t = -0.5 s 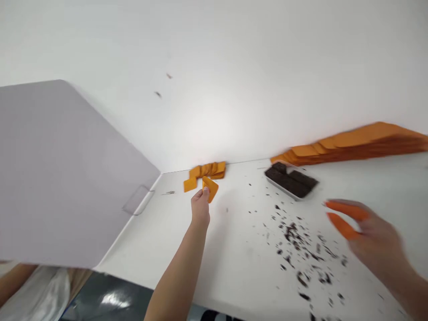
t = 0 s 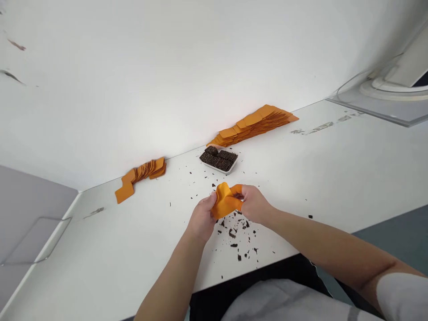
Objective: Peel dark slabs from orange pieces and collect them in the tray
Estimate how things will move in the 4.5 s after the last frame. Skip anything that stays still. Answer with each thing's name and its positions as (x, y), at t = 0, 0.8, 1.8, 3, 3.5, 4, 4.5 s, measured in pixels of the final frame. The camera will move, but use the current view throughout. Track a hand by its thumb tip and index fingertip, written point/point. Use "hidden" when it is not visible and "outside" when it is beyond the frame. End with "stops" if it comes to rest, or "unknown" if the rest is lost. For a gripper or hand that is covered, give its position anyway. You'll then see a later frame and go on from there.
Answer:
small orange pouch: (225, 202) (218, 206) (224, 213) hidden (237, 214) stops
left hand: (215, 189)/(225, 196) (214, 202)/(215, 210) (223, 211)/(226, 219) unknown
right hand: (225, 201)/(225, 198) (223, 209)/(225, 208) (240, 182)/(240, 172) (217, 151)/(216, 150) stops

